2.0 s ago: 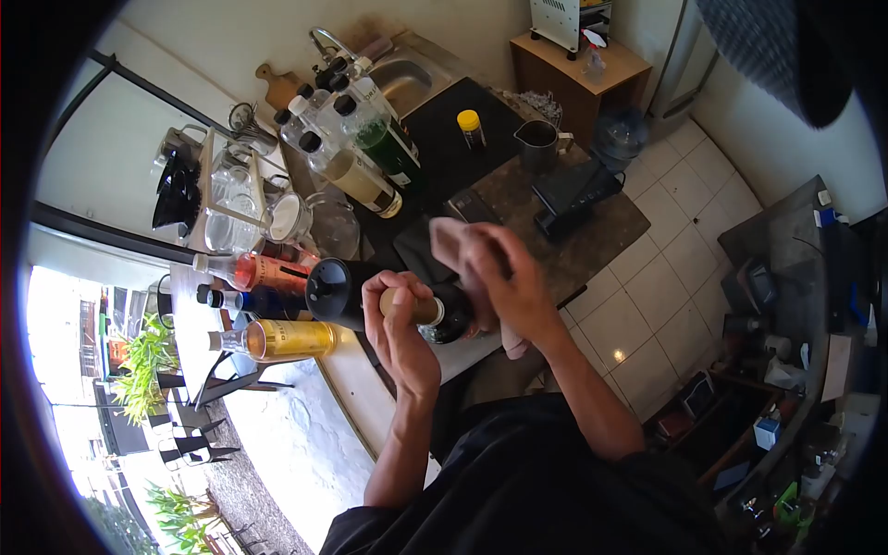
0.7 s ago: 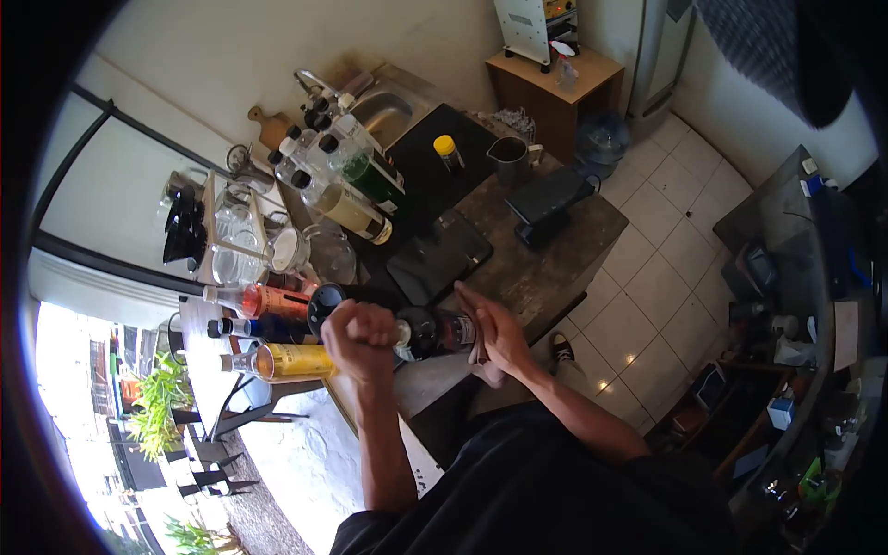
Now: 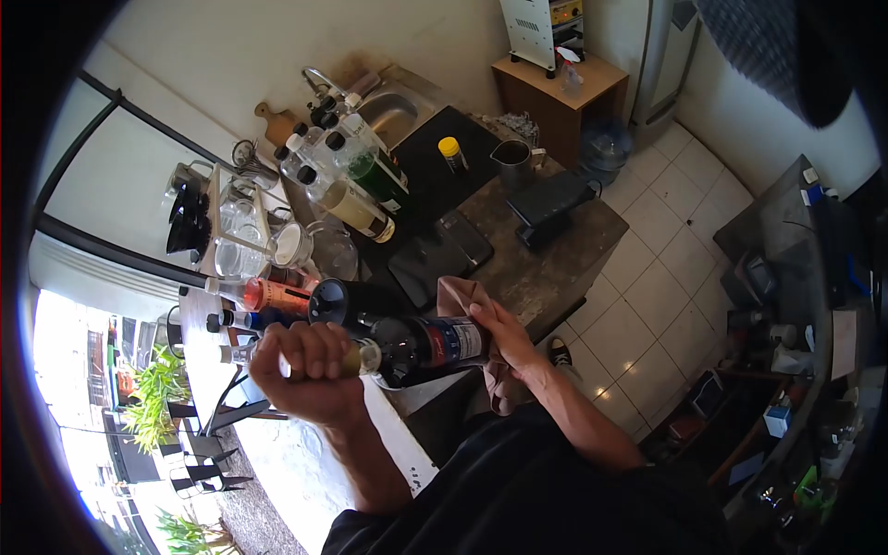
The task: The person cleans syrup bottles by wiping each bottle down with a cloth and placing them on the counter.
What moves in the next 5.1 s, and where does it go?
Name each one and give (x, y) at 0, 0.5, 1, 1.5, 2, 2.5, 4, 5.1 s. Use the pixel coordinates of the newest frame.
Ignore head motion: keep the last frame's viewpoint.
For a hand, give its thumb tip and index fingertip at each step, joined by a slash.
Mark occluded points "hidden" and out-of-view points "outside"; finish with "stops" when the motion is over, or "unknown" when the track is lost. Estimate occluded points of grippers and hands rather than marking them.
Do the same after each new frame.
dark syrup bottle with gold cap: (419, 347) (406, 343) (396, 377) (401, 354) (424, 339) (429, 314) (422, 294) (434, 288)
pinkish-brown cloth: (472, 312) (467, 289) (452, 346) (495, 370) (504, 304) (470, 295) (481, 247) (448, 270)
left hand: (261, 335)/(292, 365) (325, 347)/(344, 378) (291, 383)/(323, 399) (238, 334)/(282, 364) (316, 291)/(355, 329) (366, 246)/(398, 283) (442, 314)/(398, 261) (453, 305)/(413, 276)
right hand: (481, 298)/(461, 302) (469, 298)/(466, 296) (382, 333)/(372, 338) (472, 308)/(428, 316) (486, 304)/(504, 300) (442, 346)/(475, 285) (473, 262)/(471, 214) (442, 222)/(439, 232)

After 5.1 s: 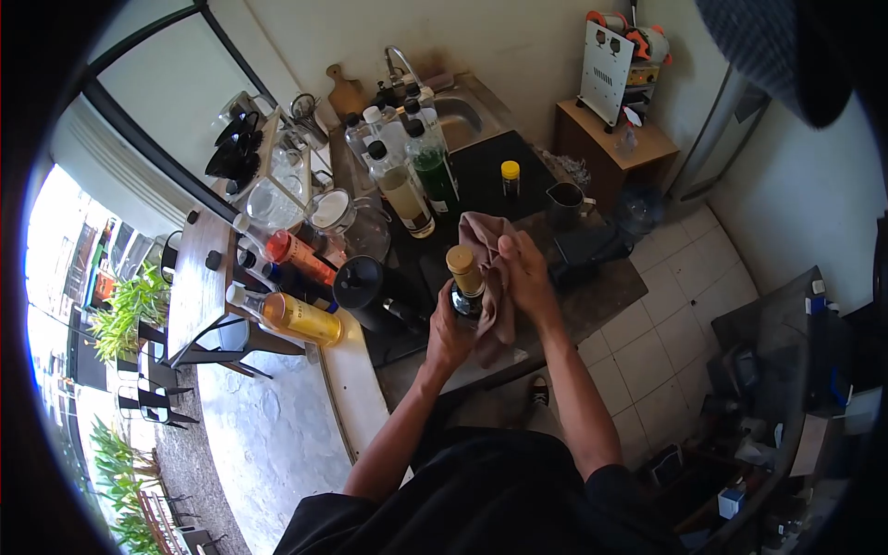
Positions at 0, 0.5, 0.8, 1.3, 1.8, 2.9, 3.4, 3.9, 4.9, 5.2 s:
dark syrup bottle with gold cap: (469, 297) (475, 297) (472, 299) (333, 369) (283, 387) (290, 364) (307, 355) stops
pinkish-brown cloth: (491, 284) (523, 292) (523, 303) stops
green syrup bottle with black cap: (431, 169) (431, 169) (431, 169) (431, 169) (431, 169) (431, 169) (431, 169) (431, 169) (434, 198) (429, 282)
left hand: (481, 318)/(453, 279) (501, 327)/(464, 285) (504, 322)/(460, 287) (429, 354)/(364, 335) (336, 363)/(291, 382) (339, 374)/(319, 376) (339, 372)/(315, 374) (340, 371)/(315, 375) (356, 361)/(357, 370) (340, 360)/(358, 379)
right hand: (505, 239)/(494, 247) (524, 294)/(538, 285) (511, 285)/(521, 268) (314, 363)/(311, 316) (249, 384)/(243, 355) (251, 359)/(245, 344) (234, 330)/(230, 306) (417, 108)/(421, 98) (403, 160)/(414, 128) (401, 256)/(414, 219)

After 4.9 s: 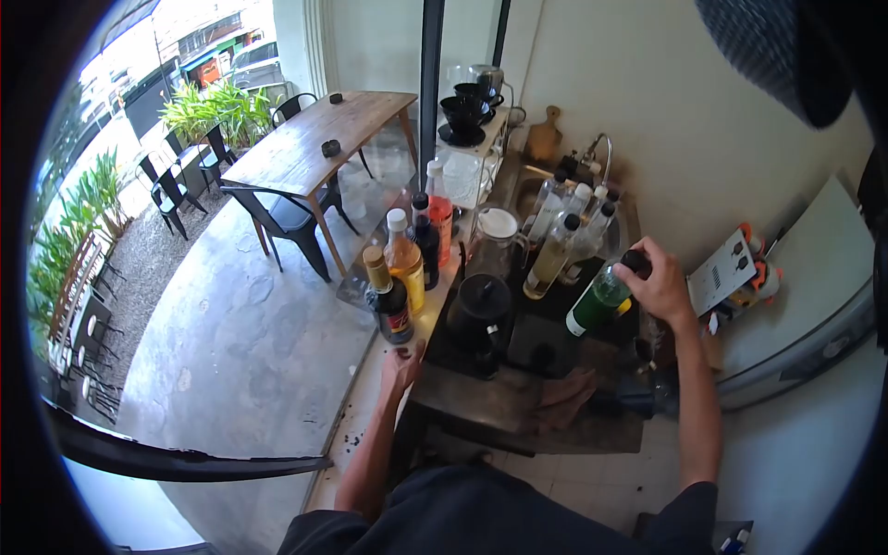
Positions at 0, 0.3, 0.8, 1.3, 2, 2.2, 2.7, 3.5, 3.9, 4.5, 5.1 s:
pinkish-brown cloth: (563, 400) (563, 400) (563, 400) (563, 400) (563, 400) (563, 400) (580, 393) (551, 329) (600, 327) (578, 324) (546, 327)
green syrup bottle with black cap: (601, 298) (562, 347) (525, 369) (533, 371) (546, 364) (543, 366) (517, 376) (520, 380) (536, 378) (535, 378) (530, 382)
left hand: (420, 343)/(407, 347) (410, 332)/(405, 355) (412, 338)/(409, 358) (538, 392)/(525, 354) (560, 379)/(559, 345) (561, 384)/(558, 348) (523, 405)/(521, 366) (531, 402)/(530, 370) stops
right hand: (618, 268)/(636, 254) (585, 327)/(604, 312) (535, 359)/(555, 344) (538, 365)/(558, 345) (548, 343)/(563, 349) (569, 353)/(571, 361) (579, 391)/(582, 388) (546, 345)/(566, 339) (628, 325)/(605, 320) (592, 350)/(591, 336) (545, 352)/(564, 334)

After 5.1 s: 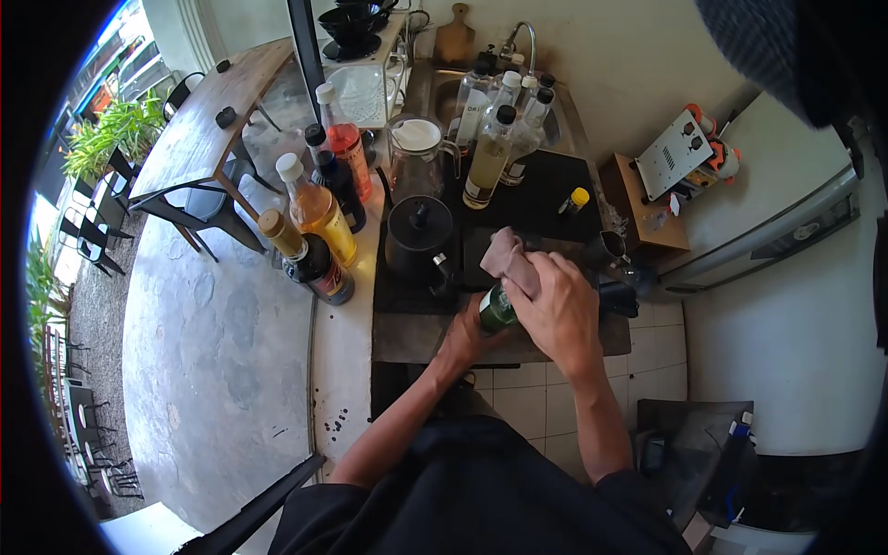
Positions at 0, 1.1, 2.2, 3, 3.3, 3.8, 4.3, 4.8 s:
pinkish-brown cloth: (509, 261) (539, 302) (528, 357) (568, 330) (531, 340) (547, 296) (518, 332) (516, 311)
green syrup bottle with black cap: (498, 307) (507, 304) (537, 314) (552, 302) (546, 305) (546, 295) (541, 300) (534, 299)
left hand: (507, 332)/(493, 295) (501, 336)/(494, 298) (545, 262)/(535, 281) (570, 273)/(548, 274) (547, 263)/(538, 268) (538, 279)/(556, 253) (534, 273)/(539, 260) (554, 267)/(535, 272)
right hand: (511, 279)/(528, 251) (527, 331)/(527, 311) (528, 337)/(556, 315) (559, 327)/(579, 292) (531, 323)/(539, 298) (548, 304)/(547, 276) (526, 315)/(525, 302) (481, 329)/(505, 307)

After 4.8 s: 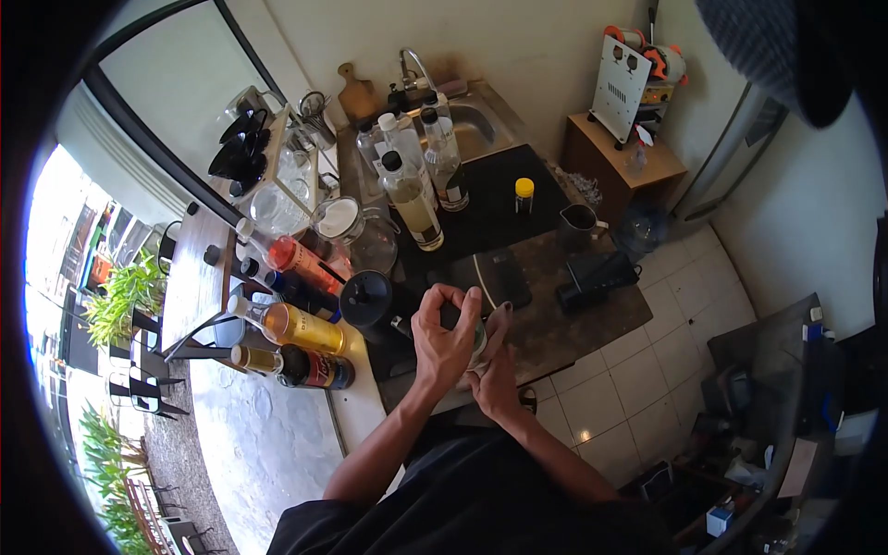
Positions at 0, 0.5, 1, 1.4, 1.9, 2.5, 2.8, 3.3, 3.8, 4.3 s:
pinkish-brown cloth: (494, 337) (495, 325) (487, 343) (485, 317) (504, 343) (485, 323) (499, 336) (516, 336) (491, 353) (497, 320)
green syrup bottle with black cap: (469, 334) (467, 321) (465, 316) (464, 330) (492, 349) (475, 343) (484, 347) (487, 343) (480, 339) (472, 340)
left hand: (476, 294)/(460, 307) (474, 275)/(455, 289) (465, 258)/(448, 273) (466, 295)/(458, 298) (489, 319)/(481, 319) (455, 311)/(448, 286) (459, 313)/(459, 292) (471, 314)/(465, 312) (470, 311)/(464, 306) (464, 312)/(456, 309)
right hand: (468, 367)/(482, 338) (485, 355)/(499, 321) (478, 363)/(491, 339) (487, 363)/(511, 309) (509, 372)/(512, 341) (505, 342)/(496, 307) (506, 350)/(489, 330) (513, 339)/(509, 300) (478, 369)/(506, 321) (487, 355)/(499, 317)

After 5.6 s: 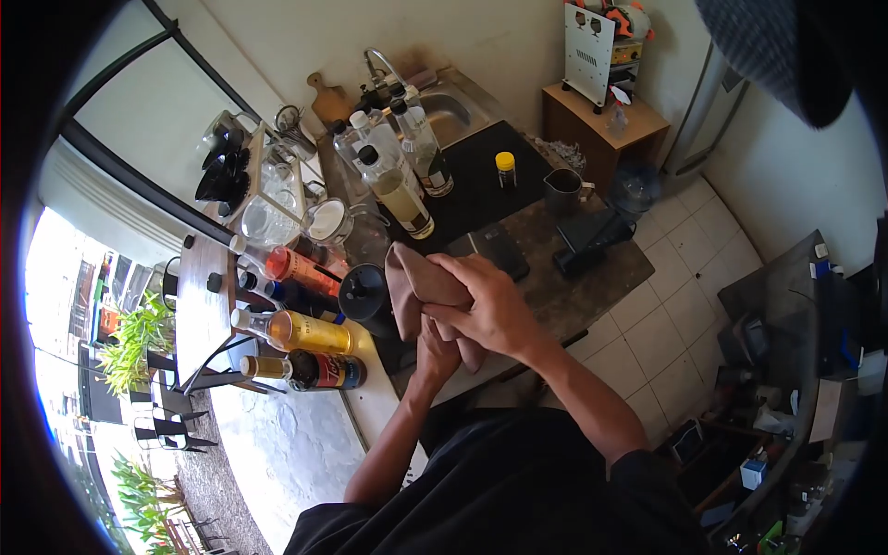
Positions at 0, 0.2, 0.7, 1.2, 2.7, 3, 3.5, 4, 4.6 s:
pinkish-brown cloth: (423, 291) (436, 302) (416, 300) (453, 292) (473, 300) (490, 340) (467, 294) (490, 312) (486, 316)
green syrup bottle with black cap: (444, 326) (444, 325) (444, 322) (444, 318) (459, 307) (462, 305) (453, 311) (467, 303) (475, 307)
left hand: (465, 322)/(450, 301) (478, 335)/(464, 296) (468, 334)/(450, 300) (475, 342)/(451, 296) (433, 277)/(427, 278) (441, 277)/(436, 273) (447, 281)/(432, 253) (445, 283)/(433, 242) (455, 276)/(459, 280)
right hand: (435, 308)/(436, 250) (456, 318)/(433, 270) (429, 304)/(424, 264) (463, 296)/(458, 268) (482, 296)/(468, 285) (493, 305)/(479, 293) (467, 277)/(452, 268) (485, 281)/(467, 281) (493, 293)/(480, 292)

